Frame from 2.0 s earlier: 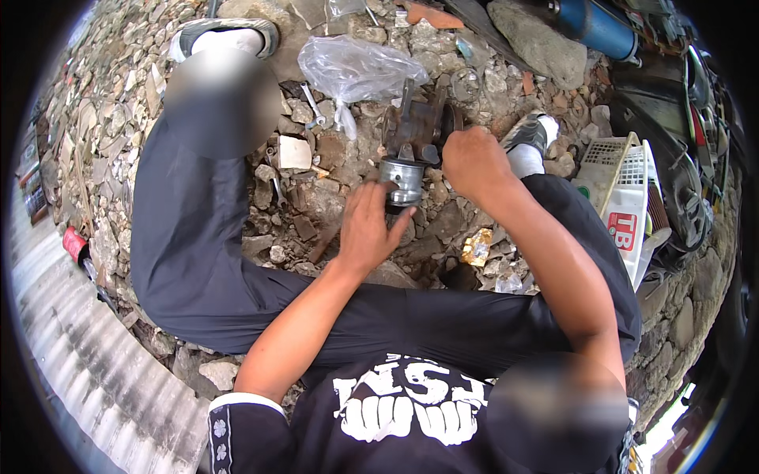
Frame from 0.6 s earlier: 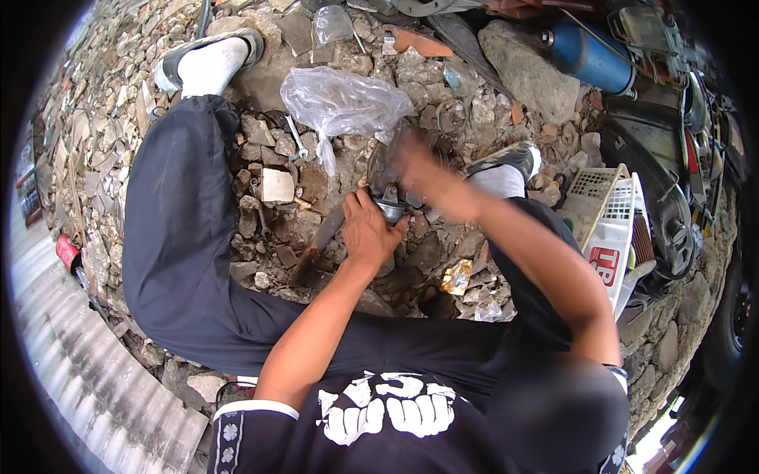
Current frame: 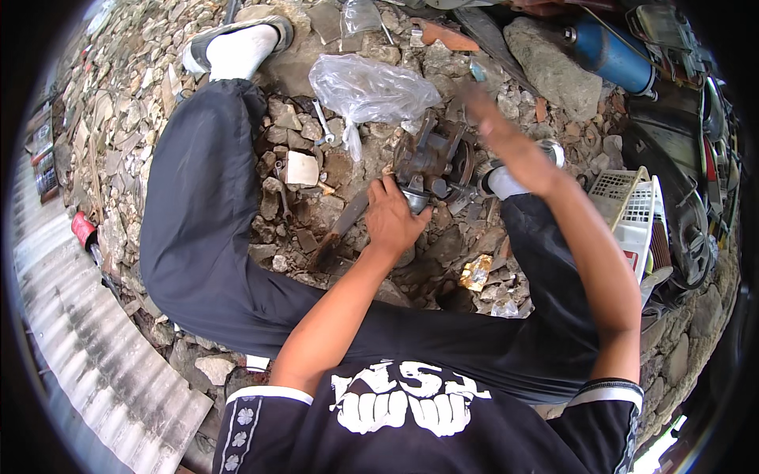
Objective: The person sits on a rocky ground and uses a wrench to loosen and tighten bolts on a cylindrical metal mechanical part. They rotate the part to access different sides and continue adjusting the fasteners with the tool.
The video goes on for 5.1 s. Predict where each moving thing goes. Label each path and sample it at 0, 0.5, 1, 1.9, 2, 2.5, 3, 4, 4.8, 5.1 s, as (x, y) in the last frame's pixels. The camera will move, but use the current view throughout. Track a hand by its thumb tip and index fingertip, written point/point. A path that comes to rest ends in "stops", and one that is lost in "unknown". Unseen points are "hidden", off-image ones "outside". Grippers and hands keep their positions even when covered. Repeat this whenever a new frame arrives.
metal pump with pulley and cylindrical canister: (427, 168) (409, 176) (424, 160) stops
silver combination wrench: hidden hidden (466, 167) (506, 191) (508, 199) (474, 209) (461, 189) (489, 219) (510, 155) (510, 150)
left hand: (425, 209)/(389, 177) (381, 195)/(357, 174) (426, 200)/(383, 160) stops
right hand: (480, 122)/(463, 90) (417, 148)/(409, 128) (472, 183)/(469, 176) (529, 207)/(533, 205) (533, 214)/(536, 209) (481, 232)/(480, 199) (450, 198)/(450, 202) (488, 229)/(489, 217) (515, 128)/(524, 127) (522, 91)/(512, 102)

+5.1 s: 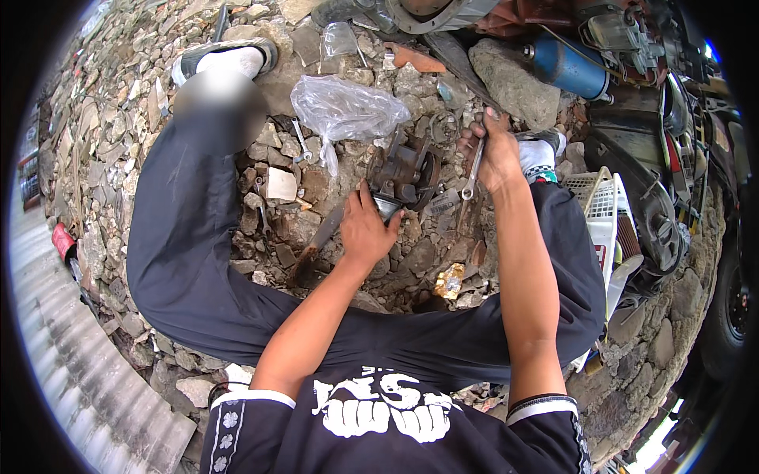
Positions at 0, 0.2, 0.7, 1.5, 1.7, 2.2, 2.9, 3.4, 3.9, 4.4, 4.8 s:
silver combination wrench: (477, 162) (463, 162) (441, 172) (449, 166) (452, 175) (465, 201) (484, 191) (473, 188) (465, 178) (454, 180) (447, 180)
right hand: (487, 107)/(478, 118) (483, 108)/(477, 116) (436, 118)/(441, 130) (439, 107)/(440, 122) (464, 122)/(452, 146) (506, 184)/(485, 192) (534, 170)/(515, 155) (519, 152)/(511, 155) (509, 136)/(498, 143) (483, 128)/(483, 147) (462, 126)/(460, 140)

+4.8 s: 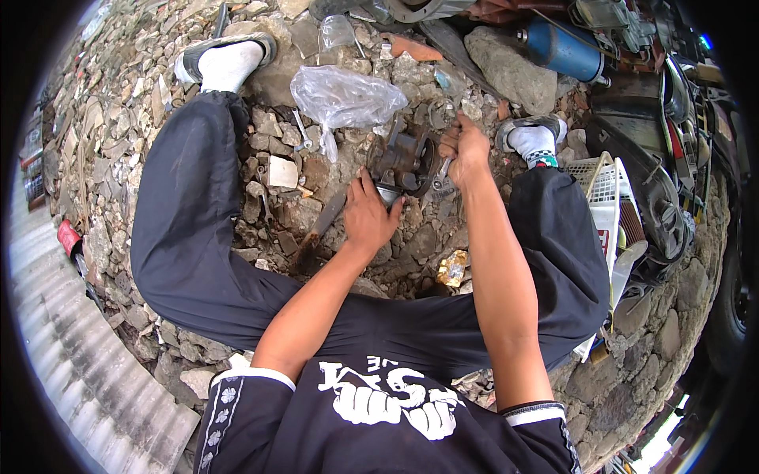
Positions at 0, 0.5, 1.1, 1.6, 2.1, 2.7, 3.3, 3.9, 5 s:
silver combination wrench: (446, 165) (448, 166) (400, 211) (371, 222) (398, 202) (436, 174) (438, 179) (448, 161) (436, 176)
long silver socket wrench: (266, 203) (266, 203) (267, 199) (268, 197) (368, 207) (413, 217) (416, 216) stops
left hand: (401, 200)/(360, 169) (402, 199)/(362, 168) (274, 181)/(265, 176) (275, 210)/(263, 208) (364, 240)/(360, 224) (412, 239)/(410, 230) (404, 219)/(400, 207) (403, 214)/(398, 204) (428, 189)/(424, 165)
right hand: (459, 111)/(457, 124) (478, 114)/(470, 122) (384, 210)/(389, 215) (365, 228)/(377, 224) (395, 207)/(396, 213) (441, 181)/(440, 178) (439, 187)/(443, 191) (452, 161)/(457, 158) (440, 177)/(444, 183)

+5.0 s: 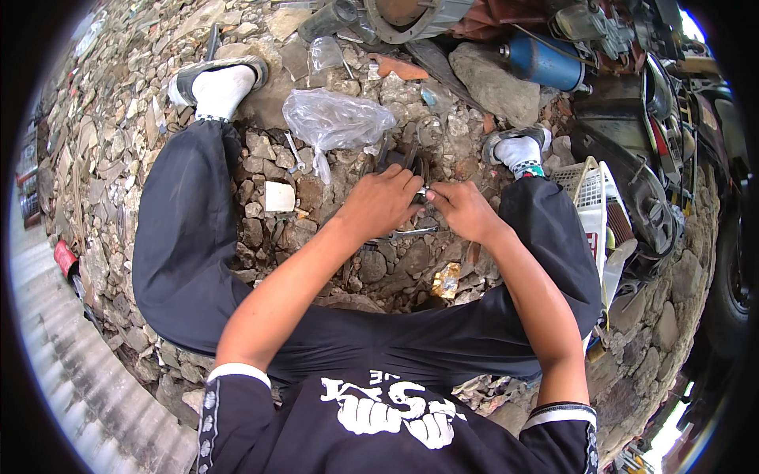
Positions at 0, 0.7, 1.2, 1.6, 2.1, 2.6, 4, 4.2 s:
metal pump with pulley and cylindrical canister: (400, 175) (395, 182) (381, 180) (387, 185) (378, 203) (361, 206) (337, 223) (325, 228)
silver combination wrench: (427, 193) (460, 174) (409, 190) (416, 200) (407, 229) hidden hidden (364, 222)
left hand: (420, 206)/(414, 183) (392, 198)/(376, 157) (385, 219)/(350, 191) (379, 201)/(342, 183) (414, 158)/(389, 157) (353, 201)/(344, 199) (345, 234)/(323, 220) (315, 227)/(306, 213)
right hand: (430, 194)/(435, 199) (457, 176)/(462, 178) (404, 176)/(405, 189) (412, 191)/(408, 195) (408, 222)/(403, 221) (392, 231)/(397, 206) (365, 241)/(372, 227) (364, 250)/(363, 228)

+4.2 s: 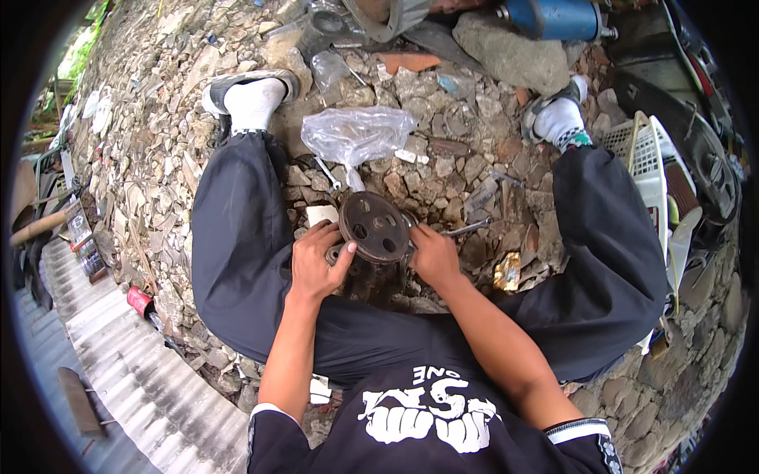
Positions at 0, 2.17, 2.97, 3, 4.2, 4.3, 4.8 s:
metal pump with pulley and cylindrical canister: (372, 239) (346, 254) (346, 252) (345, 251) (355, 254) (356, 250) (377, 247)
silver combination wrench: (412, 225) (314, 212) (324, 204) (320, 203) (348, 212) (350, 209) (406, 247)
left hand: (353, 246)/(345, 232) (305, 224)/(306, 223) (314, 224)/(310, 221) (315, 224)/(311, 221) (292, 236)/(312, 237) (301, 236)/(315, 235) (348, 230)/(340, 232)
right hand: (416, 253)/(411, 232) (311, 213)/(316, 206) (316, 201)/(317, 202) (313, 201)/(315, 202) (336, 206)/(345, 216) (336, 206)/(346, 211) (396, 266)/(402, 248)

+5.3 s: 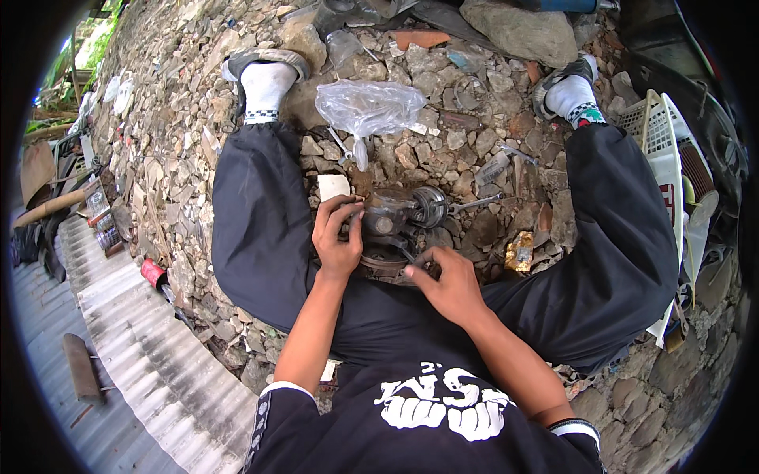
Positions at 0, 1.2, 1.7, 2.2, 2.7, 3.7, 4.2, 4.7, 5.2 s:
metal pump with pulley and cylindrical canister: (395, 225) (390, 211) (392, 211) (389, 209) (390, 209) (387, 203) (387, 210) (386, 210) (385, 204)
silver combination wrench: (409, 257) (418, 235) (395, 243) (416, 238) (418, 244) (421, 230) (406, 243) (423, 247) (403, 233)
left hand: (360, 212)/(359, 206) (359, 187)/(356, 180) (359, 190)/(357, 184) (352, 187)/(350, 182) (353, 187)/(351, 181) (348, 183)/(345, 179) (351, 187)/(348, 182) (353, 187)/(351, 183) (345, 179)/(340, 173)
right hand: (417, 271)/(422, 261) (432, 237)/(432, 232) (401, 253)/(399, 243) (434, 243)/(425, 233) (437, 247)/(429, 242) (441, 212)/(447, 230) (417, 246)/(415, 247) (433, 248)/(421, 243) (415, 237)/(419, 234)

